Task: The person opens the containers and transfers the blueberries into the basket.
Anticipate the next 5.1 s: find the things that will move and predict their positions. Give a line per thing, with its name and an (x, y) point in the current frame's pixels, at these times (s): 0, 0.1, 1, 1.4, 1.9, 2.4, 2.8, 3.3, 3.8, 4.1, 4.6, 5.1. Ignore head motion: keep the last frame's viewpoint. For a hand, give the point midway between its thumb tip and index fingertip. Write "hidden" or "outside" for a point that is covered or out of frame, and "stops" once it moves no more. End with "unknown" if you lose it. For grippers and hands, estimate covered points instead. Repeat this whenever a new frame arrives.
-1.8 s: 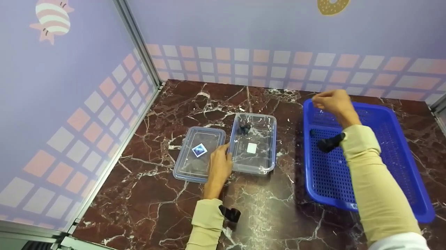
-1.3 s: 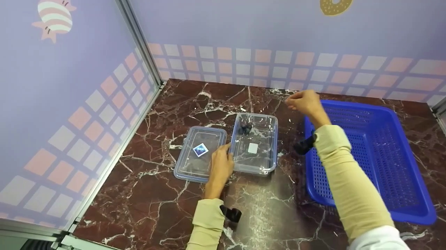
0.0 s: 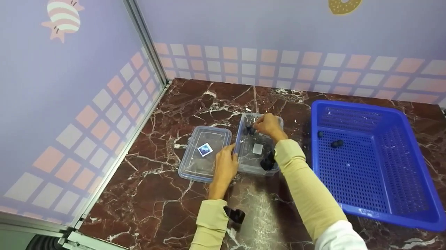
dark blueberry: hidden hidden (251, 131) (250, 129) (252, 123) (263, 114) (273, 111) (292, 108) (310, 107) (325, 110) (342, 130) (349, 144)
right hand: (253, 124) (253, 126) (250, 130) (250, 126) (250, 119) (261, 112) (272, 107) (289, 105) (308, 103) (322, 106) (340, 126) (347, 139)

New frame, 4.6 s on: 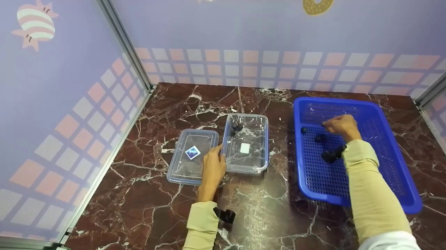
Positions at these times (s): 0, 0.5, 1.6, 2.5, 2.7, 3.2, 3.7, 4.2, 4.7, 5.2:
dark blueberry: (323, 124) (331, 138) hidden (328, 136) stops
dark blueberry: hidden hidden hidden hidden hidden hidden (232, 138) (231, 138) (235, 127) (246, 117)
right hand: (322, 121) (329, 133) (282, 102) (241, 124) (240, 128) (234, 132) (229, 134) (230, 135) (234, 124) (244, 114)

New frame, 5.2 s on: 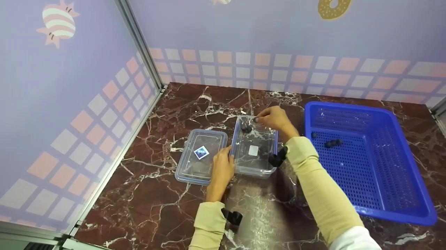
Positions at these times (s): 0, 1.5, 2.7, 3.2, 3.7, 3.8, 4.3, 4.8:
dark blueberry: (256, 119) (314, 110) (346, 142) stops
right hand: (254, 117) (313, 107) (344, 137) (345, 139) (347, 132) (346, 128) (327, 109) (296, 105)

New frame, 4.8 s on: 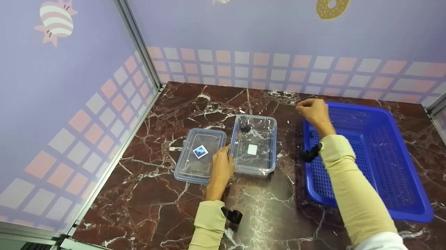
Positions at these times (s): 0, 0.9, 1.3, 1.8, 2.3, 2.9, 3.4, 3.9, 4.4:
dark blueberry: hidden hidden hidden hidden (241, 138) (239, 140) (244, 125) (264, 112) (292, 107)
right hand: (295, 105) (254, 120) (249, 129) (246, 128) (241, 134) (238, 137) (242, 123) (263, 110) (290, 104)

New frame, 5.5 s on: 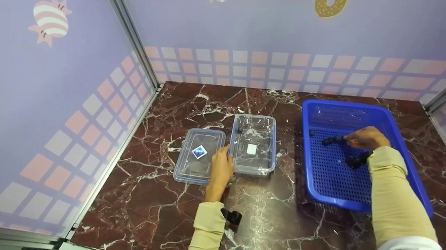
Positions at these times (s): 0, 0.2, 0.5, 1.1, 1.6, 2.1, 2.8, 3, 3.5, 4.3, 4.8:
dark blueberry: (345, 140) (345, 147) stops
dark blueberry: (240, 131) (240, 131) (240, 131) (240, 131) (240, 131) (240, 131) (240, 131) (240, 131) (241, 131) (241, 131) (250, 121)
right hand: (341, 136) (342, 144) (342, 146) (343, 125) (305, 104) (267, 110) (246, 129) (244, 129) (240, 128) (240, 129) (248, 119)

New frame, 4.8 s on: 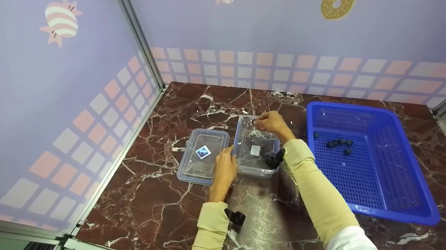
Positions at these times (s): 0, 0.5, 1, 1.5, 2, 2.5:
dark blueberry: (254, 122) (273, 114) (304, 108) (329, 128) (332, 153) (330, 157)
right hand: (252, 120) (271, 110) (301, 103) (325, 124) (328, 149) (328, 153)

